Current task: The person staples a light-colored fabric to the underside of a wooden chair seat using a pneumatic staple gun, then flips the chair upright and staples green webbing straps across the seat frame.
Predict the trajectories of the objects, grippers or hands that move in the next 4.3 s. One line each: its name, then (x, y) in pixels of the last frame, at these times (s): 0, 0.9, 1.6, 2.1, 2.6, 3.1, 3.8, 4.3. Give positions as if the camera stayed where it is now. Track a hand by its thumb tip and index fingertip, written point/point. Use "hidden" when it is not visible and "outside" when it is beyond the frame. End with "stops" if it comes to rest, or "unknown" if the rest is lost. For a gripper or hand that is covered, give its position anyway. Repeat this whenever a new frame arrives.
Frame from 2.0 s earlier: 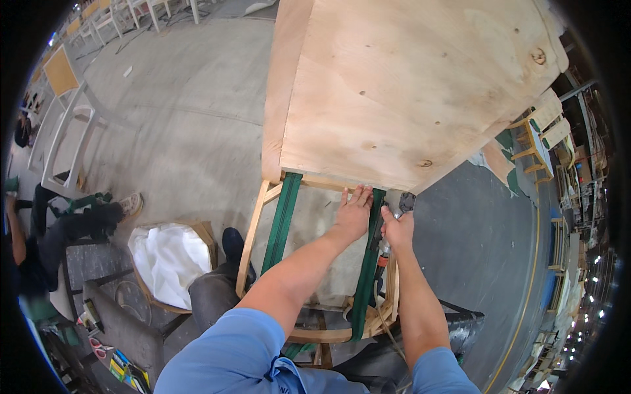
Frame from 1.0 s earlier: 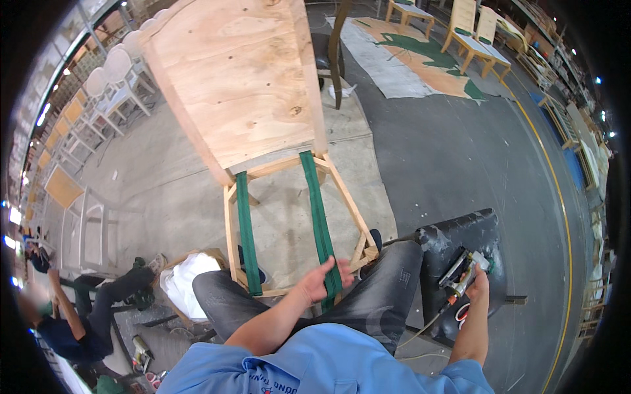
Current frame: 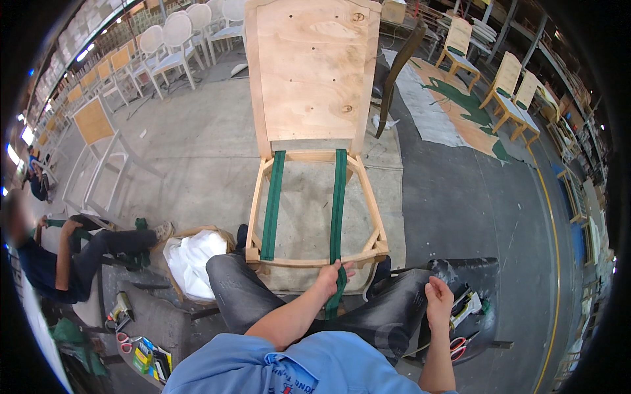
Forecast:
long green webbing strap: (335, 246) (351, 240) (353, 237) (353, 240) (356, 232) (352, 236) (348, 245) (346, 257)
left hand: (338, 258)/(346, 260) (361, 297)/(356, 303) (356, 245)/(339, 244) (358, 246)/(341, 245) (361, 247)/(338, 251) (361, 249)/(340, 253) (361, 250)/(342, 250) (355, 255)/(347, 252)
right hand: (427, 283)/(431, 276) (348, 243)/(343, 250) (353, 255)/(349, 265) (357, 269)/(355, 279) (347, 263)/(346, 272) (362, 258)/(342, 265) (359, 255)/(351, 251) (355, 258)/(347, 254)

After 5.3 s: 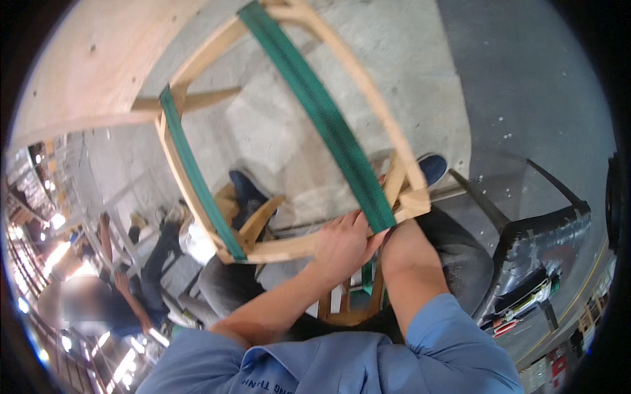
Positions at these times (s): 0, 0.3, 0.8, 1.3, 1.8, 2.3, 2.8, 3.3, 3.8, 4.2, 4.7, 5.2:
pneumatic staple gun: (523, 298) (523, 298) (523, 298) (523, 298) (523, 298) (533, 297) (453, 269) (430, 248) (426, 249) (411, 255) (481, 308) (486, 324)
long green webbing strap: (373, 202) (369, 200) (362, 195) (368, 192) (357, 160) (384, 171) (398, 167) (407, 164) (408, 168) (411, 167) (393, 164) (387, 172)
left hand: (389, 228)/(367, 218) (387, 231)/(366, 221) (387, 187)/(393, 196) (382, 166)/(394, 173) (376, 129)/(393, 136) (381, 137)/(403, 139) (397, 133)/(417, 134) (398, 138)/(416, 140) (402, 140)/(418, 143) (404, 141)/(417, 144) (373, 168)/(365, 173) (397, 211)/(395, 189)
right hand: (396, 164)/(383, 162) (392, 163)/(379, 160) (392, 169)/(379, 167) (388, 173)/(375, 173) (477, 284)/(472, 277) (532, 295)/(537, 293) (434, 278)/(452, 248) (409, 259)/(427, 225) (406, 261)/(424, 225) (390, 269)/(406, 233) (458, 313)/(493, 283) (468, 335)/(501, 310)

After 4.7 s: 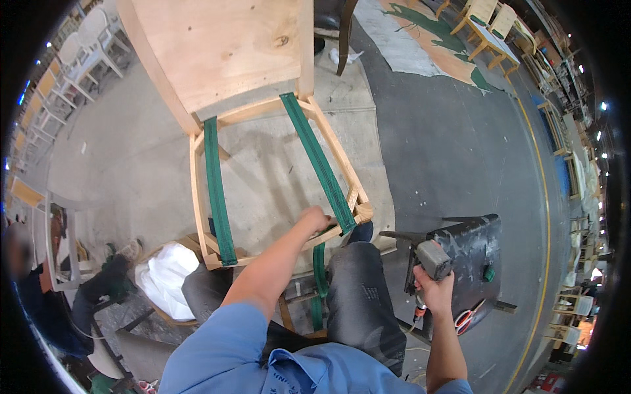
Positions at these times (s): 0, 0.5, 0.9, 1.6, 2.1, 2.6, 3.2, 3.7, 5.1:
pneumatic staple gun: (429, 267) (451, 298) (439, 294) (376, 237) (368, 238) (399, 261) (475, 294) (466, 298) (466, 298)
long green webbing strap: (342, 212) (340, 213) (345, 216) (338, 207) (342, 205) (340, 205) (336, 213) (352, 230) (338, 230)
red and white handled scissors: (467, 317) (467, 317) (467, 317) (467, 317) (467, 317) (467, 317) (467, 317) (474, 321) (387, 228)
left hand: (329, 214)/(322, 220) (349, 238)/(344, 229) (345, 232)/(346, 233) (336, 205)/(343, 209) (339, 203)/(345, 208) (336, 204)/(342, 208) (338, 219)/(339, 222) (342, 259)/(351, 256) (331, 218)/(341, 220)
right hand: (414, 270)/(428, 245) (430, 292)/(446, 271) (416, 287)/(430, 261) (365, 239)/(370, 234) (358, 242)/(364, 234) (391, 245)/(392, 242) (468, 279)/(464, 283) (467, 320)/(473, 309) (382, 230)/(377, 217)

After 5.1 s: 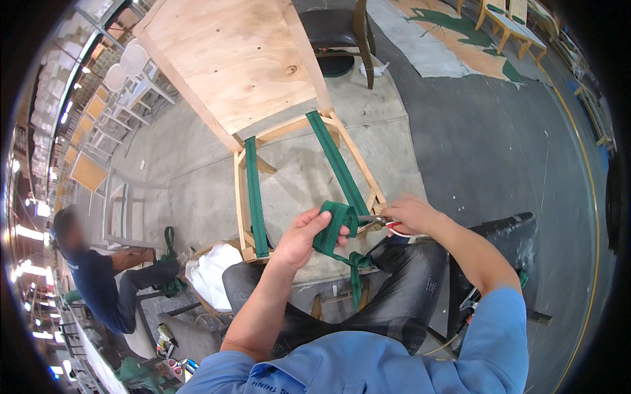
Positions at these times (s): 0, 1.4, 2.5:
long green webbing strap: (335, 225) (313, 265) (310, 261)
red and white handled scissors: (387, 224) (485, 338) (485, 338)
left hand: (326, 214)/(339, 216) (315, 262)/(320, 259) (304, 253)/(309, 250)
right hand: (392, 229)/(386, 216) (400, 258)/(391, 254) (315, 243)/(315, 231)

